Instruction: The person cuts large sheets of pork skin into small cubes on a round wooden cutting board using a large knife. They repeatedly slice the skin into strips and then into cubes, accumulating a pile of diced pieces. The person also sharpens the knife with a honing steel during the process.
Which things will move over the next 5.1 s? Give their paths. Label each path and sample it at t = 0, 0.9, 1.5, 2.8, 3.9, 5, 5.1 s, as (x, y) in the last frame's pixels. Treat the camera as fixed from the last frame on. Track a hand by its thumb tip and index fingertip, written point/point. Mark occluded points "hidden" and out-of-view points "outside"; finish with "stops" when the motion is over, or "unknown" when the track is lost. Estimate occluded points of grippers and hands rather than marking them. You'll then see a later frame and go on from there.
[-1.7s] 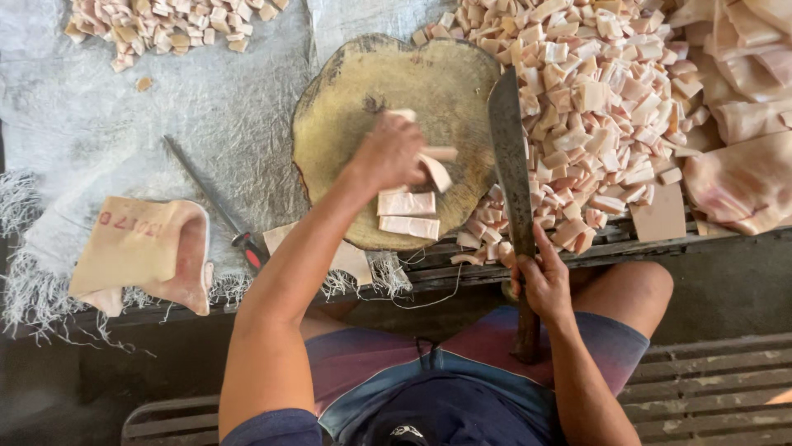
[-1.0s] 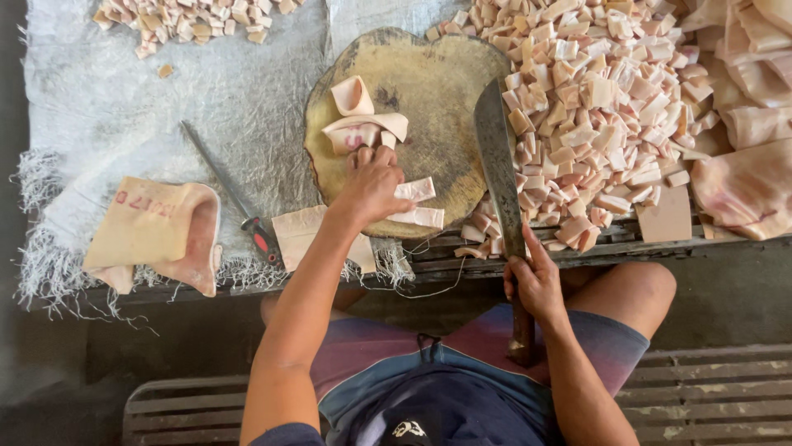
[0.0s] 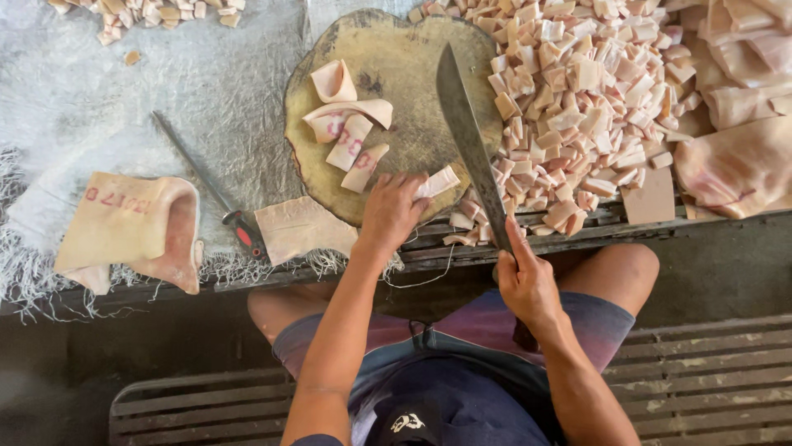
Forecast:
large machete knife: (480, 173) (531, 151) (473, 174) (499, 162) (465, 180) (476, 190) (505, 172)
short stamped pork skin strip: (364, 167) (364, 167) (373, 159) (434, 188) (429, 189) hidden hidden
left hand: (428, 203)/(425, 177) (427, 202)/(425, 170) (405, 199)/(387, 165) (422, 209)/(421, 174) (425, 201)/(419, 169) (350, 148)/(344, 139) (369, 154)/(363, 135)
right hand: (506, 255)/(515, 216) (526, 264)/(552, 232) (499, 283)/(508, 244) (524, 264)/(537, 227) (505, 278)/(508, 234) (519, 269)/(526, 226) (533, 252)/(543, 213)

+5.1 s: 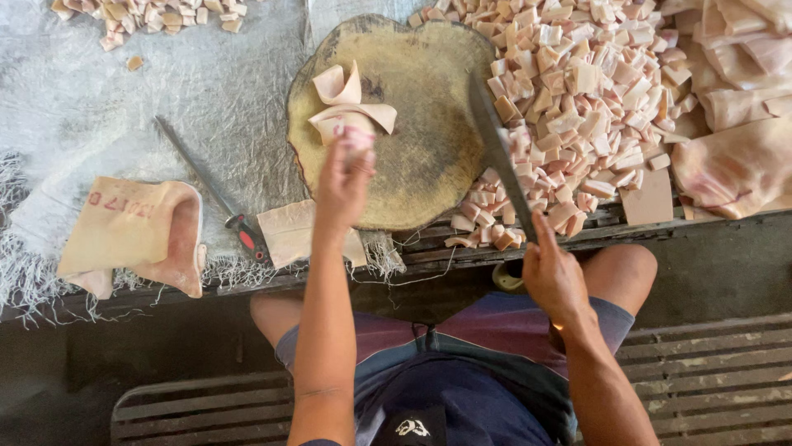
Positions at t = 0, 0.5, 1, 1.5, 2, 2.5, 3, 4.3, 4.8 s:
large machete knife: (505, 171) (503, 159) (456, 189) (441, 183) (474, 161) (448, 187) (539, 159) (454, 183) (438, 185)
wide stamped pork skin strip: (354, 139) (437, 186) (431, 191) (429, 185) (427, 191) hidden hidden hidden hidden
pork skin strip with purple mark: (329, 129) (329, 129) (329, 129) (329, 129) (329, 129) (329, 129) (355, 132) (428, 189) (423, 184)
left hand: (370, 155)/(363, 136) (422, 212)/(422, 173) (421, 208)/(418, 178) (422, 206)/(417, 182) (417, 216)/(395, 181) (383, 180)/(379, 156) (364, 143)/(338, 120) (412, 209)/(413, 195) (409, 207)/(414, 193)
right hand: (534, 250)/(544, 211) (526, 254)/(539, 216) (500, 268)/(498, 224) (492, 275)/(489, 233) (500, 279)/(506, 244) (502, 285)/(501, 242) (548, 239)/(566, 201) (501, 272)/(500, 228) (491, 275)/(486, 234)

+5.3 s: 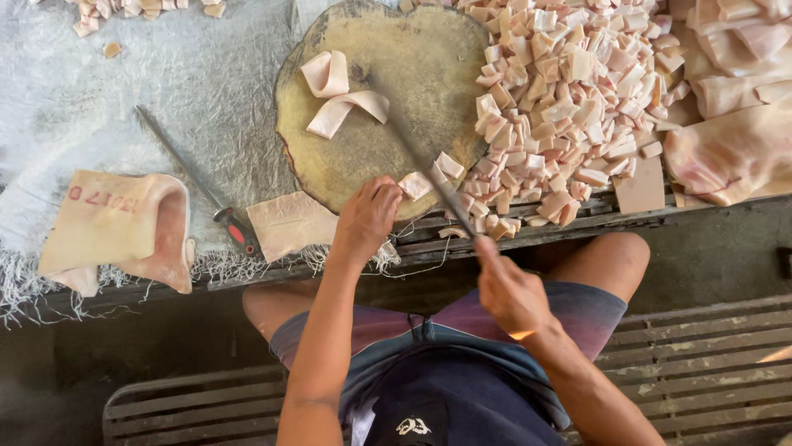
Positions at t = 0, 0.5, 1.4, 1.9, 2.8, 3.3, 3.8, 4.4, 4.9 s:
large machete knife: (433, 177) (451, 177) (488, 183) (489, 153) (442, 175) (444, 156) (468, 144) (425, 169) (444, 168)
long arched pork skin strip: (349, 102) (349, 102) (396, 159) (423, 179) (416, 189) (410, 191) (408, 192) (401, 196) (397, 200)
left hand: (398, 197)/(397, 194) (392, 175)/(392, 167) (394, 157)/(401, 145) (399, 188)/(397, 172) (391, 218)/(383, 194) (395, 216)/(387, 192) (400, 213)/(390, 187) (394, 214)/(386, 190) (393, 219)/(378, 194)
right hand: (484, 267)/(483, 227) (500, 276)/(502, 232) (515, 257)/(524, 218) (522, 252)/(533, 214) (494, 264)/(495, 222) (490, 267)/(490, 227) (496, 270)/(499, 239) (485, 273)/(481, 235) (483, 279)/(475, 257)

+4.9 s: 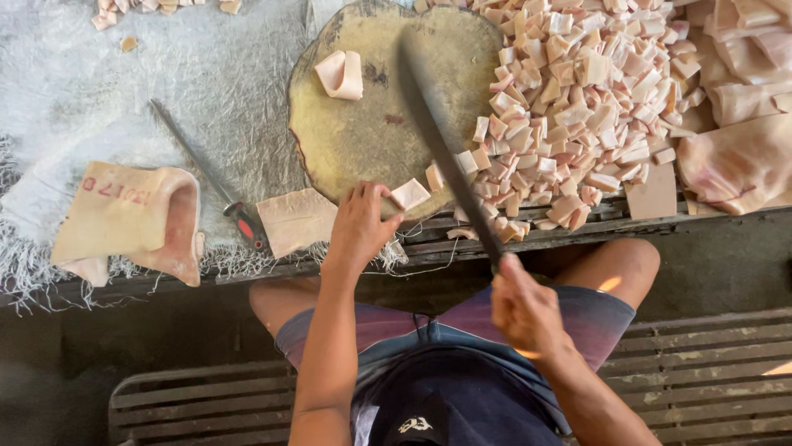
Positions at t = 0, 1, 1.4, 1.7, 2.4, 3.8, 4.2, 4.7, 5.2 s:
large machete knife: (452, 167) (510, 156) (503, 172) (498, 182) (478, 166) (430, 166) (503, 146) (470, 153) (442, 164)
curled pork skin strip: (340, 74) (343, 74) (346, 98) (434, 174) (429, 188) (409, 192) (403, 193) (400, 195) (393, 196)
left hand: (399, 217)/(385, 191) (358, 109)/(333, 89) (356, 117)/(353, 109) (428, 197)/(434, 172) (418, 210)/(415, 177) (391, 218)/(386, 202) stops
right hand: (488, 279)/(480, 257) (534, 235)/(555, 199) (524, 252)/(540, 214) (515, 259)/(527, 222) (516, 263)/(518, 218) (483, 269)/(479, 232) (522, 271)/(539, 240) (509, 275)/(520, 236) (497, 274)/(501, 234)

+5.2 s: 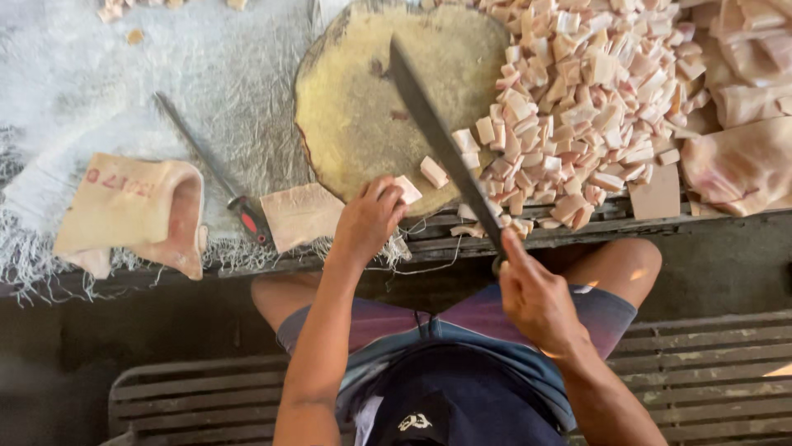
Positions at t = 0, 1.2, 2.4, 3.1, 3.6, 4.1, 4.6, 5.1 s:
large machete knife: (455, 161) (495, 165) (448, 166) (441, 171) (478, 171) (508, 157) (462, 167) (464, 176)
flat rectangular pork skin sheet: (308, 217) (308, 217) (308, 217) (325, 217) (317, 210) (411, 167) (409, 171) (406, 176)
left hand: (405, 213)/(399, 199) (433, 223)/(444, 208) (308, 219)/(264, 216) (313, 209)/(295, 207) (333, 164)/(320, 137) (376, 161)/(365, 154) (381, 164)/(363, 153) (379, 167)/(362, 156)
right hand: (506, 273)/(513, 234) (545, 227)/(552, 224) (464, 220)/(460, 211) (461, 219)/(457, 222) (486, 221)/(482, 228) (525, 250)/(540, 208) (510, 262)/(512, 220) (511, 267)/(509, 228)

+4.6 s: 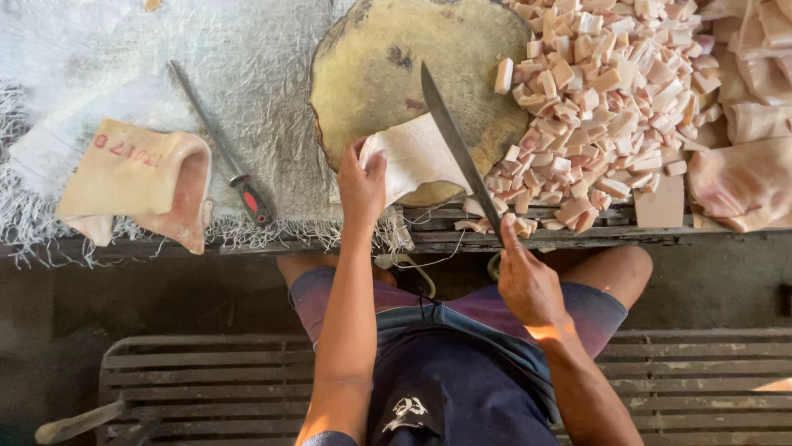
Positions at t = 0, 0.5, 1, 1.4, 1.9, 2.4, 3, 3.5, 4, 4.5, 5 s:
large machete knife: (464, 161) (465, 171) (456, 150) (453, 160) (448, 146) (457, 133) (446, 163) (471, 149) (474, 176) (503, 156) (466, 154)
flat rectangular pork skin sheet: (412, 160) (409, 165) (408, 166) (407, 169) (397, 170) (383, 170) (381, 179) (369, 180) (361, 182) (423, 149) (416, 157)
left hand: (383, 153)/(366, 141) (381, 156)/(365, 143) (381, 162)/(366, 151) (380, 166)/(369, 154) (356, 176)/(349, 175) (346, 171)/(339, 168) (351, 175)/(345, 172) (338, 190)/(331, 190) (343, 169)/(334, 161) (399, 150)/(379, 137) (397, 164)/(371, 140)
right hand: (505, 258)/(510, 217) (505, 263)/(507, 225) (495, 238)/(497, 197) (495, 250)/(496, 204) (486, 238)/(487, 198) (498, 242)/(505, 207) (479, 246)/(482, 207) (495, 279)/(511, 245) (504, 271)/(512, 231) (520, 253)/(532, 215) (517, 249)/(521, 210)

